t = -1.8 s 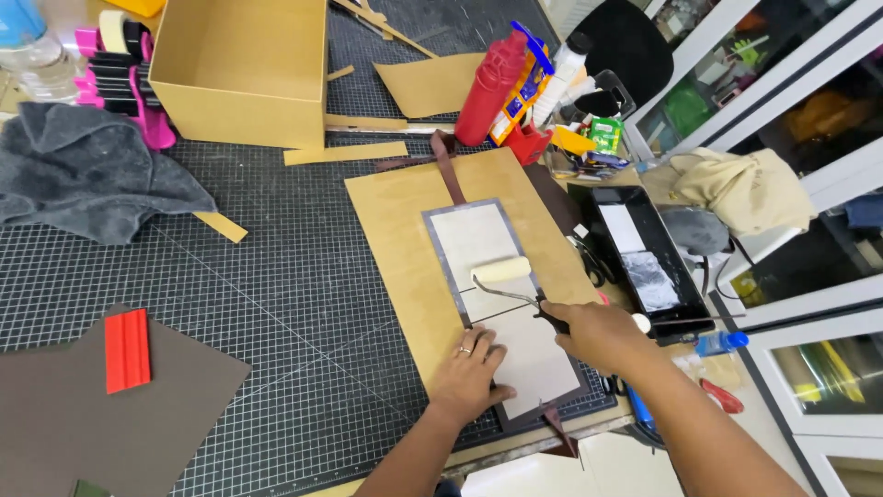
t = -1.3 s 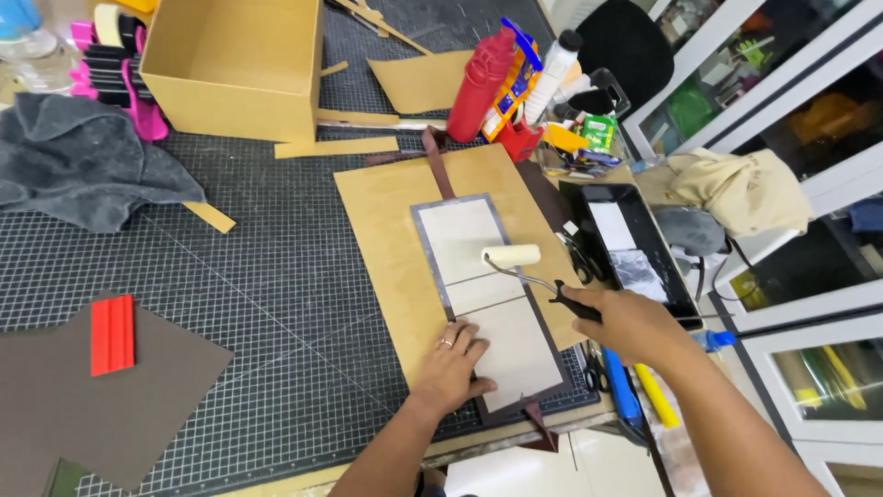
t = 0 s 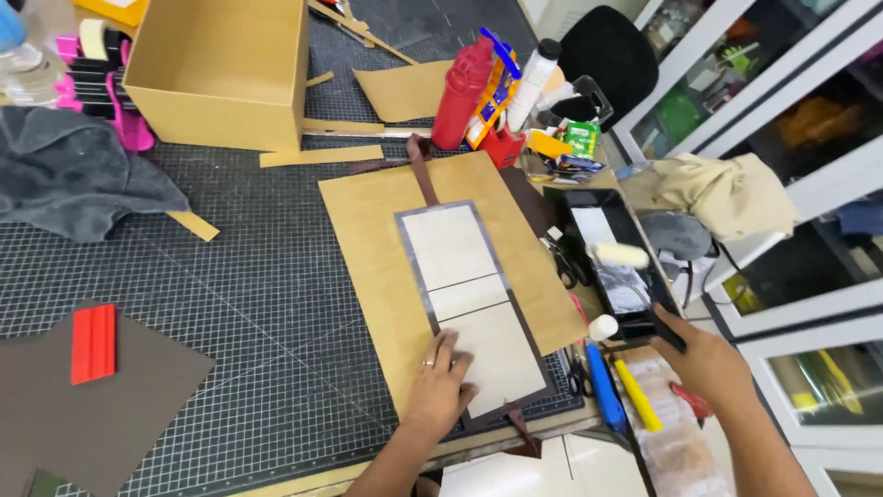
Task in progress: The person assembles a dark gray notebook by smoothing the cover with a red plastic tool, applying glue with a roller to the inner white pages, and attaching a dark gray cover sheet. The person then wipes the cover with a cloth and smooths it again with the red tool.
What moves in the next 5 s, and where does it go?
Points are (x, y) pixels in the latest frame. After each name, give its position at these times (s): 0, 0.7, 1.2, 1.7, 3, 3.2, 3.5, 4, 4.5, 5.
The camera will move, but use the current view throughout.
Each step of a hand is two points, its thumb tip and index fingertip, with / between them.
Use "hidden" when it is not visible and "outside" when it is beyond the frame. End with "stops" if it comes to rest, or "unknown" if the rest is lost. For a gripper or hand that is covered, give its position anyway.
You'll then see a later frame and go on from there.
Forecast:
white glue roller with black handle: (628, 279) (626, 304) (626, 304) (626, 304) (626, 304) (626, 304) hidden hidden hidden hidden
notebook cover with white panels and ribbons: (470, 306) (475, 305) (480, 279) (302, 358) hidden hidden hidden (303, 349) (214, 353) (214, 353)
dark gray cover sheet: (108, 398) (108, 398) (108, 398) (108, 398) (108, 398) (108, 398) (108, 398) (108, 398) (108, 398) outside
spare dark gray sheet: (25, 411) (25, 411) (25, 411) (25, 411) (25, 411) (25, 411) (25, 411) (25, 411) (5, 420) outside
left hand: (475, 385)/(470, 356) (487, 376)/(470, 358) (476, 316)/(468, 298) (300, 418)/(290, 398) (254, 198)/(268, 201) (215, 135)/(214, 134) (126, 123)/(129, 112) (55, 336)/(60, 313) (76, 420)/outside outside
right hand: (655, 340)/(656, 308) (523, 356)/(538, 326) (527, 325)/(528, 311) (395, 382)/(394, 358) unknown

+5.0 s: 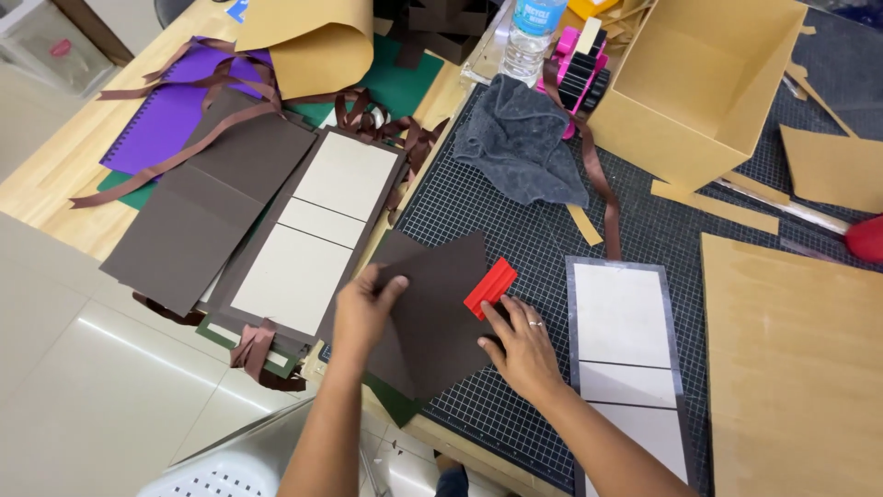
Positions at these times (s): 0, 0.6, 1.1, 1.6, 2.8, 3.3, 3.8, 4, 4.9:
dark gray cover sheet: (435, 315) (400, 302) (431, 308) (480, 304) (553, 300) (548, 355) (547, 312) (552, 318) (690, 324)
spare dark gray sheet: (407, 318) (389, 299) (419, 301) (399, 284) (398, 304) stops
red plastic smoothing tool: (490, 287) hidden hidden hidden hidden hidden hidden hidden (479, 302)
left hand: (408, 280)/(402, 273) (324, 266)/(318, 268) (351, 271)/(348, 268) (356, 292)/(353, 288) (473, 323)/(470, 306) (455, 320)/(469, 347) (475, 319)/(444, 346) (487, 323)/(459, 348) (547, 322)/(552, 314)
right hand: (481, 340)/(482, 304) (466, 323)/(460, 294) (486, 332)/(492, 305) (536, 312)/(531, 309) (596, 330)/(617, 327) (664, 345)/(644, 362) (603, 346)/(592, 341) (611, 349)/(655, 375) (744, 366)/(757, 378)

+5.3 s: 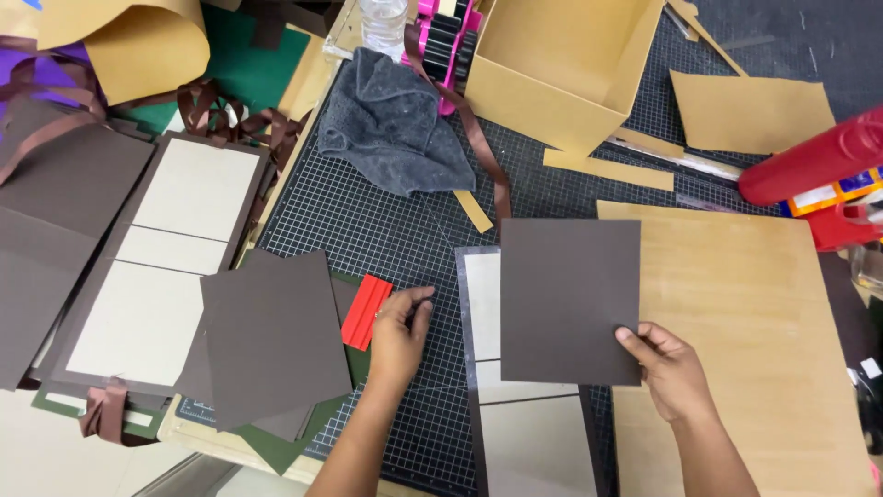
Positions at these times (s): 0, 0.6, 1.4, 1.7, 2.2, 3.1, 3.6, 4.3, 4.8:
dark gray cover sheet: (570, 300) (545, 313) (533, 310) (533, 311) (532, 311) stops
left hand: (427, 306)/(432, 290) (433, 255)/(450, 239) (441, 249)/(456, 235) (438, 251)/(456, 237) (439, 251)/(456, 239) (446, 252)/(456, 243) (457, 255)/(457, 243) stops
right hand: (623, 333)/(626, 339) (594, 334)/(601, 331) (583, 329)/(588, 331) (581, 330)/(591, 330) (580, 330)/(588, 332) (579, 331)/(587, 331) (578, 332)/(584, 332) (575, 333)/(583, 320) (572, 330)/(579, 300)

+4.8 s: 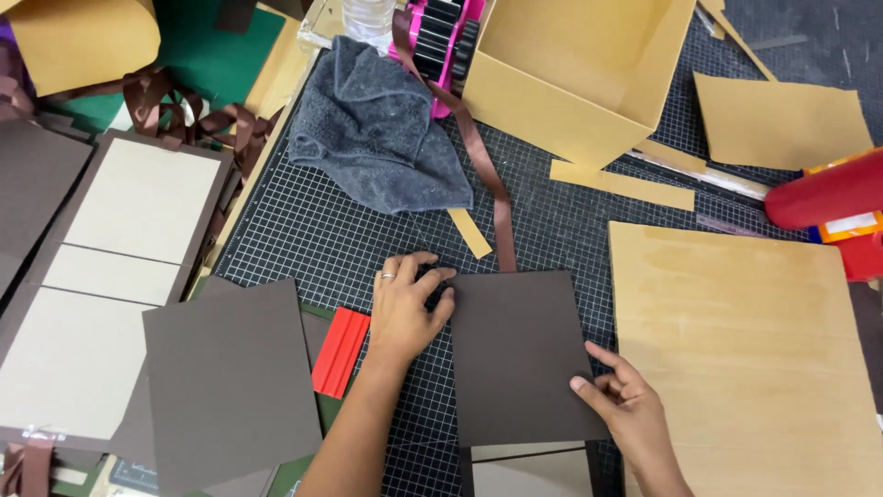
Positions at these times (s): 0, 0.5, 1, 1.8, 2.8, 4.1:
left hand: (450, 291)/(449, 273) (450, 291)/(450, 274) (450, 292)/(449, 274) (446, 288)/(447, 250) (462, 305)/(456, 257) (540, 277)/(532, 270)
right hand: (577, 379)/(585, 341) (578, 379)/(587, 341) (578, 378)/(587, 341) (578, 379)/(587, 341) (589, 396)/(600, 357) (586, 402)/(585, 371)

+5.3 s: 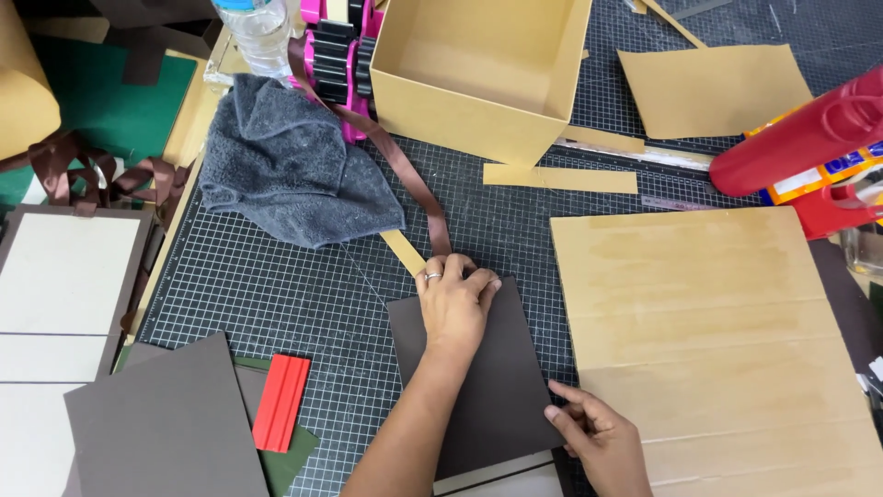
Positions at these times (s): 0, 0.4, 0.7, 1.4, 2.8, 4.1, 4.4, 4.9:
left hand: (497, 279)/(491, 282) (496, 277)/(491, 279) (497, 277)/(490, 280) (497, 276)/(491, 260) (446, 345)/(430, 298) (400, 427)/(444, 380) outside outside
right hand: (553, 409)/(551, 381) (552, 408)/(550, 381) (550, 409)/(549, 382) (550, 407)/(551, 378) (553, 407)/(557, 373) (535, 474)/(542, 442) outside/(443, 456) (441, 492)/(433, 456)

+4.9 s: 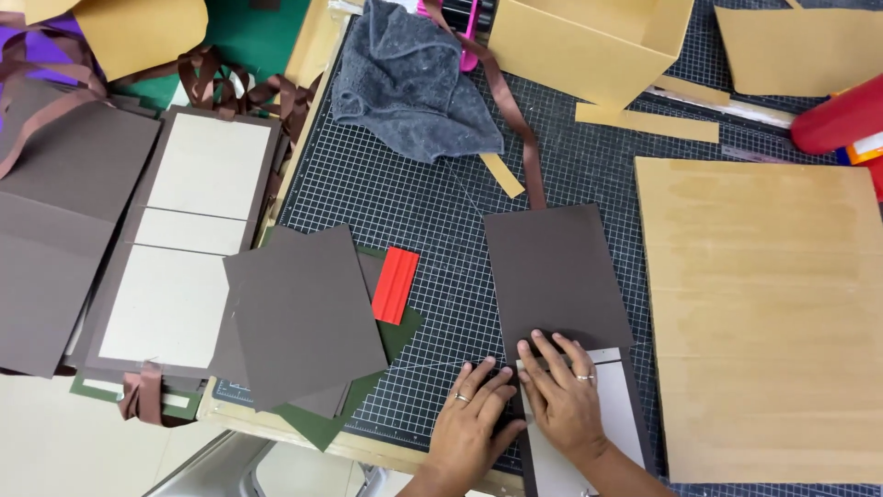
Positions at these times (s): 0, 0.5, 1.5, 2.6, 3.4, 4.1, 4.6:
gray cloth: (408, 88) (408, 88) (408, 88) (408, 88) (408, 88) (406, 83) (436, 153)
narrow tan paper strip: (502, 175) (502, 175) (502, 175) (502, 175) (502, 175) (502, 175) (541, 212)
left hand: (526, 419)/(514, 388) (526, 420)/(513, 390) (527, 420)/(514, 390) (526, 420)/(513, 392) (570, 296)/(548, 246) (435, 133)/(441, 128) (482, 220)/(494, 213)
right hand: (524, 375)/(519, 345) (522, 376)/(519, 345) (527, 378)/(512, 350) (534, 366)/(509, 340) (558, 279)/(571, 241) (549, 263)/(565, 226) (549, 261)/(565, 225)

